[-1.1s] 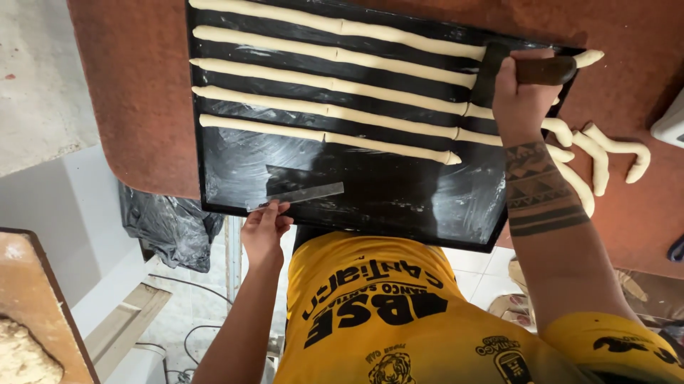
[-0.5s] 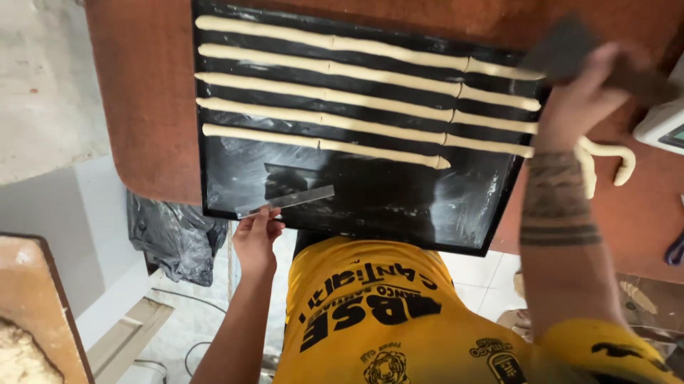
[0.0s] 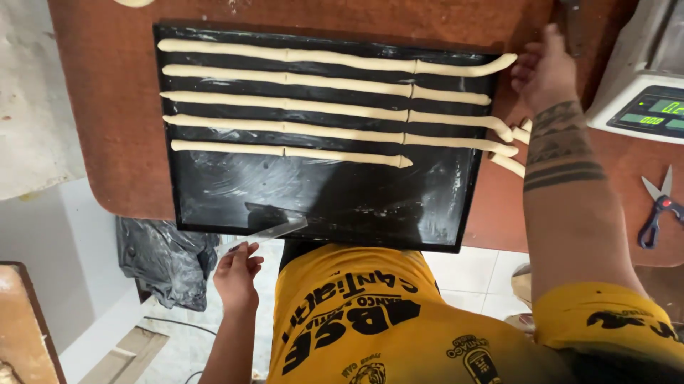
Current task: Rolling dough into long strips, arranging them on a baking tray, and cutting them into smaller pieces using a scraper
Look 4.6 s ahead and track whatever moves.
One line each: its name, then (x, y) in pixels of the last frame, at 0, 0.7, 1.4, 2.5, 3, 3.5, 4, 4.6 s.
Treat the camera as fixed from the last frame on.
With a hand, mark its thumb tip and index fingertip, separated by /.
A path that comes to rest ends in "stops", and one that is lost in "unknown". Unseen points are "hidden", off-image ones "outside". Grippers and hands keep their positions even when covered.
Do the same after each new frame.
metal scraper with wooden handle: (572, 19) (555, 30) stops
clear plastic ruler: (265, 235) (274, 225) (279, 228) (270, 253) (244, 272) (174, 339) (191, 308) (254, 264)
long dough offcut: (467, 70) (565, 143) (565, 159) stops
pair of bent dough offcuts: (465, 131) (465, 131) (461, 139) (523, 157) stops
short straight dough offcut: (451, 96) (451, 96) (451, 96) (436, 99) (405, 198) (210, 275) hidden hidden
small pointed dough tip: (405, 162) (405, 162) (405, 162) (442, 112) hidden hidden hidden hidden
left hand: (243, 246)/(247, 248) (253, 235)/(260, 238) (259, 237)/(262, 238) (251, 266)/(253, 264) (227, 289)/(230, 286) (167, 356)/(173, 348) (173, 315)/(180, 316) (253, 250)/(251, 257)
right hand: (550, 27)/(523, 47) (625, 144)/(621, 140) (489, 165)/(490, 145) (440, 116)/(453, 113) (408, 182)/(407, 185) (184, 252)/(183, 266) (189, 337)/(202, 301) (523, 192)/(549, 180)

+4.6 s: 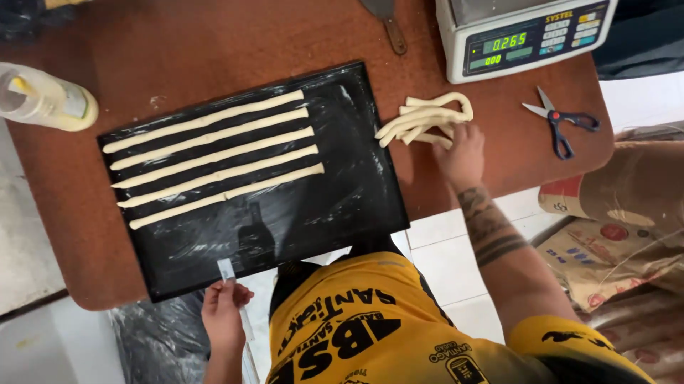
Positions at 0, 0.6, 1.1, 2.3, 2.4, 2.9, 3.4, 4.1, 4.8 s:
clear plastic ruler: (233, 293) (255, 280) (249, 277) (271, 252) (272, 251) (282, 246) (373, 198) (450, 149) (450, 149)
long dough offcut: (457, 98) (457, 98) (457, 98) (457, 98) (454, 93) (440, 123) (497, 135) hidden hidden
pair of bent dough offcuts: (419, 119) (408, 93) hidden (343, 31) stops
bunch of dough scraps: (430, 133) (430, 133) (430, 133) (430, 133) (437, 120) (432, 134) (489, 151) (407, 207) (256, 338)
left hand: (228, 281)/(228, 288) (248, 270)/(252, 274) (245, 269)/(250, 274) (267, 254)/(272, 258) (268, 252)/(273, 255) (281, 247)/(282, 247) (379, 185)/(377, 186) (396, 190)/(398, 173) (255, 312)/(254, 300)
right hand: (438, 143)/(451, 125) (424, 97)/(425, 84) unknown

